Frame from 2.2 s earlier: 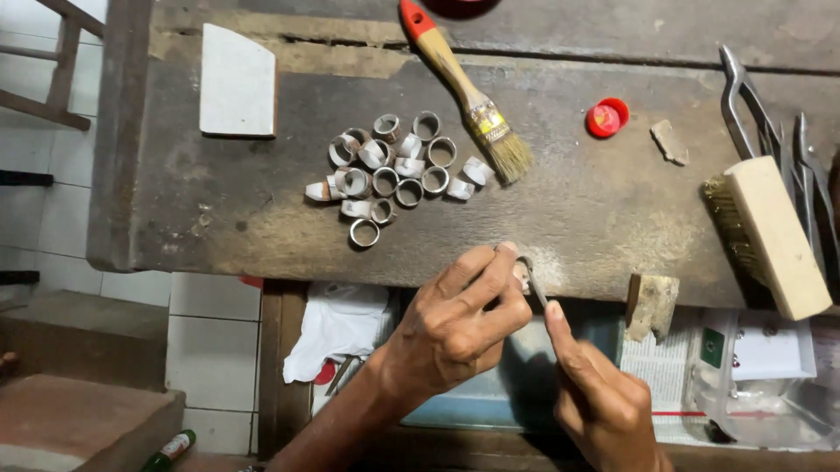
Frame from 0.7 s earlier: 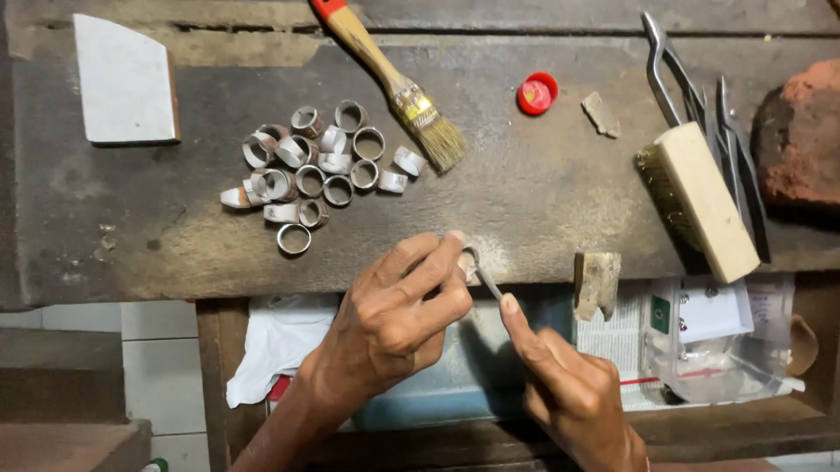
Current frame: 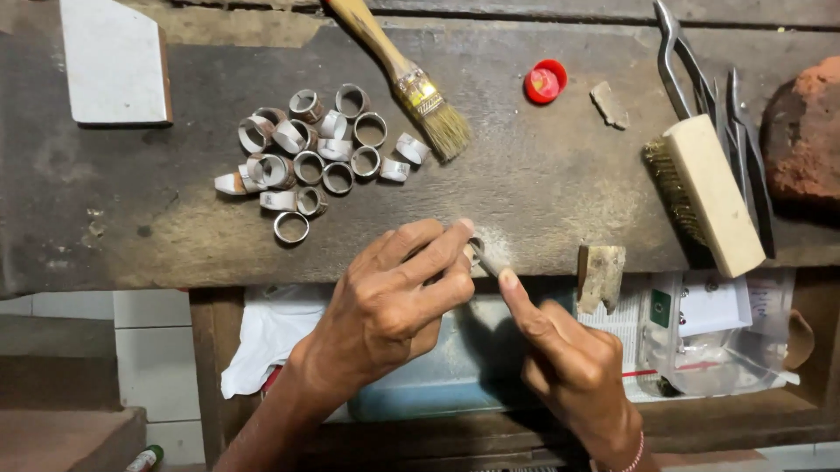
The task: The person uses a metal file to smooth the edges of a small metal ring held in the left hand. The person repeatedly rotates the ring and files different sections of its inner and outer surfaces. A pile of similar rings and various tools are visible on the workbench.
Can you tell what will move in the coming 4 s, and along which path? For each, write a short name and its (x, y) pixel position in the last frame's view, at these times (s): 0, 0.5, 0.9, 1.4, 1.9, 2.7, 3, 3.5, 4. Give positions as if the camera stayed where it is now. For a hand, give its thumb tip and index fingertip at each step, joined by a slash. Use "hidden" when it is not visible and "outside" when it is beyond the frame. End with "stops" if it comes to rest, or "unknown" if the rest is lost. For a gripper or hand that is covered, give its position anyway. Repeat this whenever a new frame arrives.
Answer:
small silver ring: (472, 249) (470, 255) (471, 257) (472, 255) (473, 259) stops
thin metal file: (487, 261) (504, 272) (491, 274) (490, 280) (508, 287) (508, 281) (494, 277) (496, 279) (489, 270)
left hand: (433, 265)/(457, 278) (470, 272)/(471, 238) (468, 268)/(473, 220) (462, 265)/(477, 232) (458, 294)/(484, 256) (478, 272)/(473, 246) (470, 262)/(472, 245) (479, 265)/(469, 255) (472, 268)/(469, 256)
right hand: (551, 323)/(509, 281) (531, 334)/(525, 299) (523, 333)/(512, 295) (523, 348)/(508, 304) (528, 328)/(522, 290) (533, 335)/(529, 299) (534, 329)/(512, 291) (528, 332)/(511, 296) (524, 327)/(506, 288)

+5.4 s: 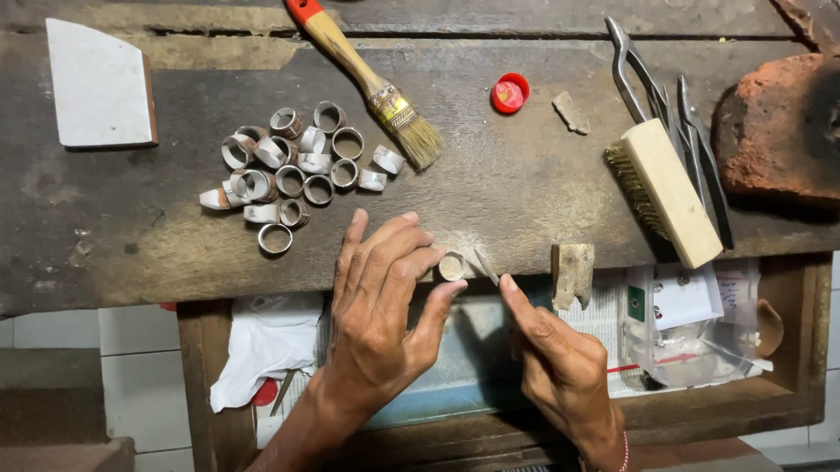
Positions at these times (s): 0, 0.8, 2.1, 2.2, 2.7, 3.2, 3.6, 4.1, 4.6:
thin metal file: (487, 267) (462, 252) (463, 257) (470, 277) (481, 267) (467, 266) (462, 248) (466, 256) (476, 276)
right hand: (519, 324)/(508, 285) (512, 307)/(479, 269) (503, 317)/(481, 277) (505, 337)/(488, 297) (518, 325)/(505, 288) (508, 320)/(483, 283) (508, 306)/(482, 269) (507, 316)/(485, 279) (523, 332)/(493, 298)

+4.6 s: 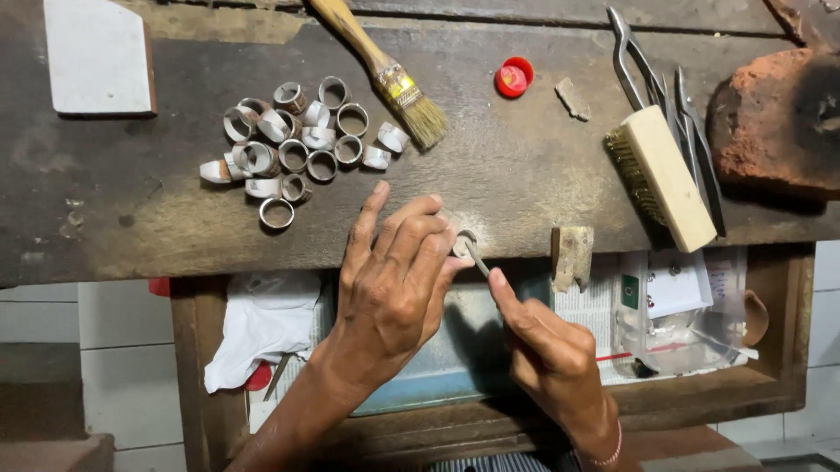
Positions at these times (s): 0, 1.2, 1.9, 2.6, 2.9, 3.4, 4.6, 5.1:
small silver ring: (463, 244) (460, 248) (461, 248) (462, 251) (464, 252) (466, 249) (469, 261) (523, 351)
thin metal file: (478, 258) (479, 263) (477, 256) (485, 249) (485, 267) (481, 265) (493, 264) (509, 317)
left hand: (467, 248)/(454, 244) (468, 253)/(450, 247) (462, 253)/(454, 247) (478, 270)/(454, 234) (473, 258)/(457, 238) (474, 252)/(461, 238) (474, 267)/(461, 247) (526, 374)/(516, 350)
right hand: (524, 315)/(495, 279) (509, 325)/(498, 288) (513, 317)/(496, 280) (515, 315)/(505, 276) (513, 322)/(505, 283) (510, 318)/(495, 283) (517, 317)/(514, 282) (521, 346)/(524, 323)

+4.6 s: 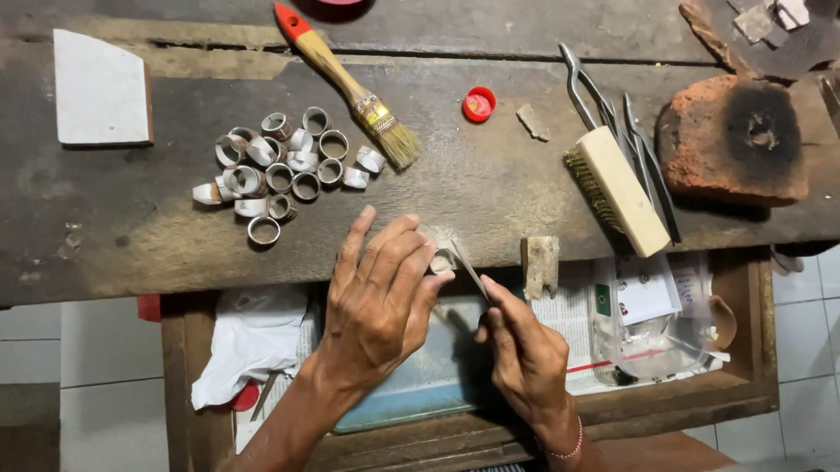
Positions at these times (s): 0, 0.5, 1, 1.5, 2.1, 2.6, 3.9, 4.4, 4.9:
small silver ring: (442, 262) (498, 348) (498, 336) (484, 330) (471, 316) (478, 319) (491, 335) stops
thin metal file: (469, 267) (486, 318) (480, 308) (480, 298) (482, 292) (468, 293) (500, 322) (496, 321) (487, 317)
left hand: (448, 268)/(434, 250) (499, 367)/(490, 345) (504, 363)/(495, 327) (490, 350)/(485, 321) (478, 346)/(470, 303) (485, 347)/(477, 309) (496, 359)/(485, 321) (495, 353)/(488, 323) (496, 349)/(487, 325)
right hand: (493, 317)/(489, 283) (498, 345)/(500, 323) (498, 336)/(504, 312) (498, 341)/(508, 305) (498, 325)/(497, 299) (496, 330)/(488, 306) (504, 338)/(514, 323) (504, 339)/(510, 321) (501, 338)/(504, 321)

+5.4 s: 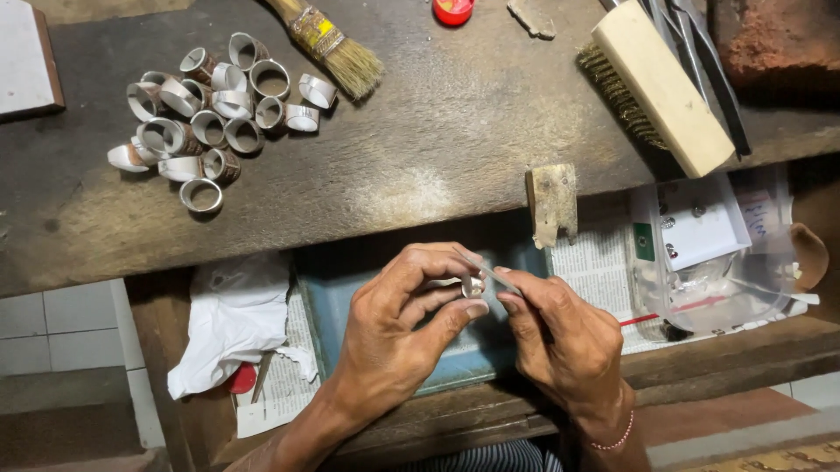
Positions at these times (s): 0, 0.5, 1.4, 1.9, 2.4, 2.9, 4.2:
small silver ring: (471, 285) (466, 278) (465, 275) (466, 277) (472, 285) (448, 279) (453, 283)
thin metal file: (490, 271) (474, 251) (475, 260) (477, 257) (472, 254) (469, 256) (477, 277)
left hand: (483, 309)/(470, 282) (476, 304)/(469, 262) (471, 299)/(457, 248) (470, 297)/(463, 250) (482, 310)/(479, 276) (441, 278)/(453, 261) (448, 277)/(478, 268)
right hand: (505, 300)/(505, 273) (503, 289)/(498, 261) (504, 289)/(499, 261) (501, 289)/(497, 261) (501, 288)/(497, 263) (502, 286)/(496, 264) (495, 290)/(487, 271)

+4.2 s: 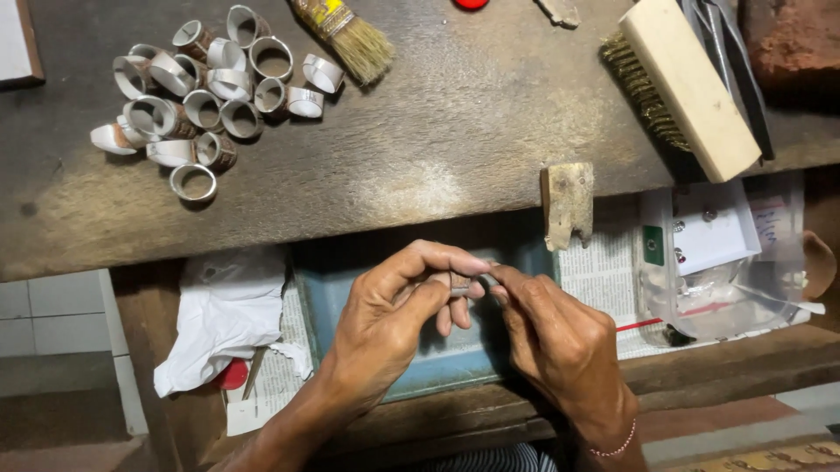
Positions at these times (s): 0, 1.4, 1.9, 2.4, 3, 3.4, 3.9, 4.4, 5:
small silver ring: (459, 283) (469, 295) (475, 305) (471, 301) (470, 300) (466, 288) (476, 296) stops
thin metal file: (483, 277) hidden hidden hidden (532, 45) (527, 62) stops
left hand: (454, 277)/(487, 269) (474, 317)/(482, 277) (482, 336)/(489, 286) (479, 332)/(487, 283) (483, 323)/(484, 287) (475, 316)/(472, 272) (491, 330)/(487, 278) (494, 336)/(490, 280) (471, 307)/(484, 277)
right hand: (502, 291)/(494, 271) (812, 25)/(821, 76) unknown

